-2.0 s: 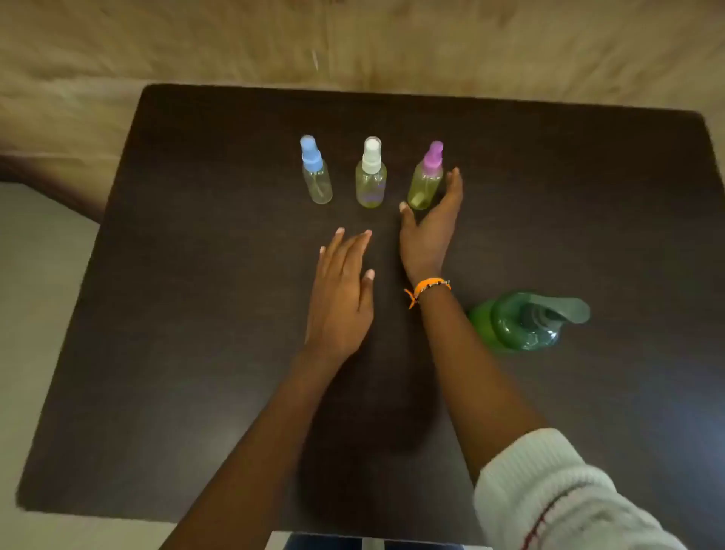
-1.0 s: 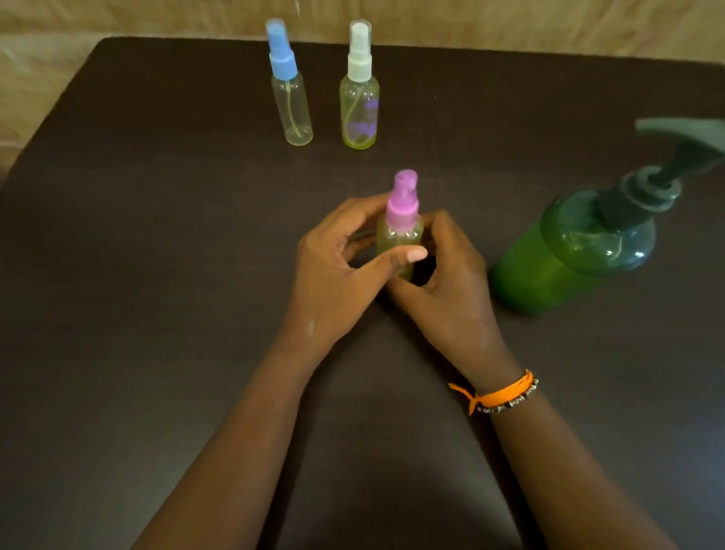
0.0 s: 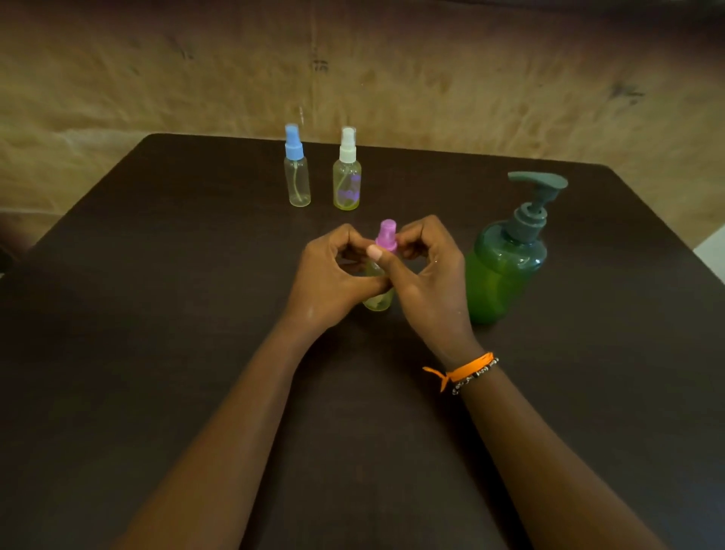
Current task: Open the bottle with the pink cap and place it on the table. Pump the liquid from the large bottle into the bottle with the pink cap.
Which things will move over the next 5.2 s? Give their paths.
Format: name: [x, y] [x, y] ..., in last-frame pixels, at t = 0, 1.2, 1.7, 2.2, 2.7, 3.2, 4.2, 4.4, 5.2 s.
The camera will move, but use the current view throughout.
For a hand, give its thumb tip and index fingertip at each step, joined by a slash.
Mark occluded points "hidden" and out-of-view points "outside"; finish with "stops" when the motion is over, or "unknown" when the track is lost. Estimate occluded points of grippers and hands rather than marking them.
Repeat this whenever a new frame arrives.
small clear plastic bottle: [379, 284] [379, 294] [385, 299] [388, 300] [401, 282] [407, 286] [407, 287] [405, 285] [403, 232]
pink spray cap with dip tube: [386, 236] [386, 240] [397, 243] [414, 241] [499, 183] [592, 376] [537, 375] stops
large green pump bottle: [504, 265] [504, 265] [504, 265] [504, 265] [504, 265] [504, 265] [504, 265] [498, 268] [459, 316]
left hand: [393, 277]/[378, 260] [395, 292]/[378, 267] [407, 299]/[393, 263] [401, 291]/[408, 266] [411, 284]/[414, 247] [428, 285]/[420, 254] [430, 284]/[423, 253] [429, 277]/[425, 245] [444, 259]/[404, 202]
right hand: [374, 245]/[393, 252] [368, 249]/[392, 256] [390, 259]/[382, 241] [406, 260]/[399, 220] [483, 203]/[486, 142] [566, 356]/[588, 355] [505, 287]/[559, 238] [468, 274]/[515, 224] [427, 334]/[471, 264]

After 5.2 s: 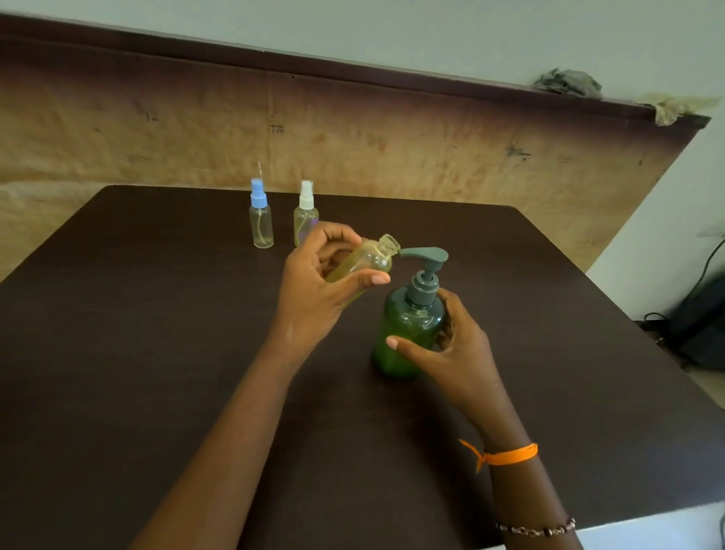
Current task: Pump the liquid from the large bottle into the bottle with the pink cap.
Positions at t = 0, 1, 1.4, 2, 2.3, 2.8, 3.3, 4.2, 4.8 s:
left hand: [393, 279]/[360, 240] [384, 290]/[373, 240] [389, 291]/[378, 245] [392, 293]/[379, 247] [383, 286]/[381, 243] [379, 287]/[380, 245] [378, 283]/[379, 237] [376, 284]/[367, 244] [376, 285]/[367, 245]
right hand: [385, 344]/[414, 286] [418, 187]/[402, 198] [411, 235]/[387, 248] [410, 242]/[388, 256] [408, 247]/[381, 255] [401, 233]/[383, 257] [399, 221]/[385, 253] [391, 206]/[394, 256] [409, 241]/[393, 250]

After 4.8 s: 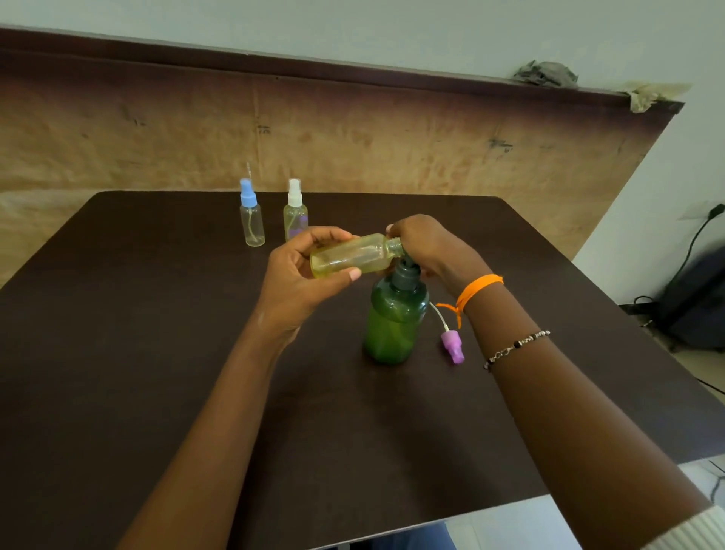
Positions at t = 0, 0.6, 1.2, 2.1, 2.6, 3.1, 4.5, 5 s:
right hand: [392, 233]/[378, 242] [388, 238]/[381, 243] [391, 227]/[376, 239] [393, 228]/[394, 234] [391, 228]/[389, 233] [394, 229]/[389, 232] [385, 208]/[386, 238] [381, 198]/[384, 231]

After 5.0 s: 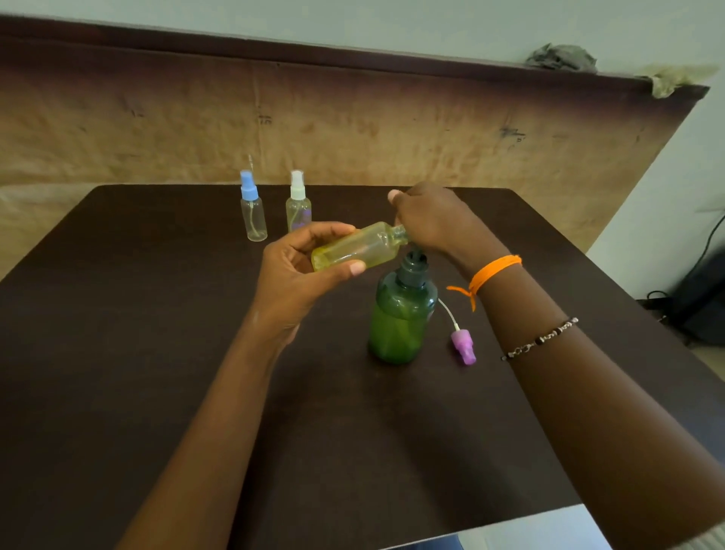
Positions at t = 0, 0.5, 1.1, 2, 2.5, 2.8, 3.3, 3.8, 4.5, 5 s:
left hand: [363, 267]/[356, 230] [362, 266]/[357, 231] [370, 274]/[356, 233] [363, 270]/[354, 233] [363, 274]/[353, 236] [365, 274]/[352, 237] [365, 278]/[350, 242] [369, 281]/[350, 245] stops
right hand: [388, 188]/[391, 223] [388, 191]/[390, 224] [396, 204]/[403, 234] [386, 186]/[393, 232] [385, 190]/[396, 229] [395, 203]/[400, 228] [387, 202]/[395, 233] [390, 204]/[403, 232] [389, 187]/[403, 219] [385, 187]/[403, 218]

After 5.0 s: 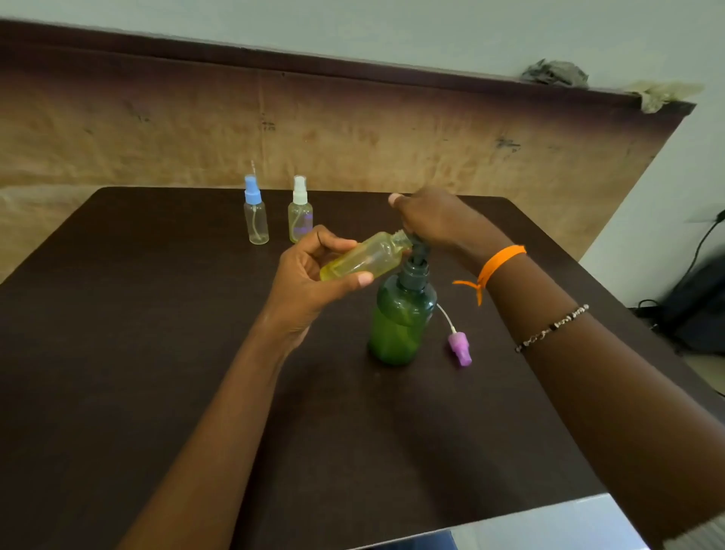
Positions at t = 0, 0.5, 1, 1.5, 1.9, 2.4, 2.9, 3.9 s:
right hand: [388, 195]/[405, 225] [387, 198]/[401, 232] [391, 198]/[411, 229] [393, 207]/[407, 234] [393, 224]/[395, 248] [403, 227]/[401, 241] [398, 223]/[399, 251] [393, 214]/[402, 239]

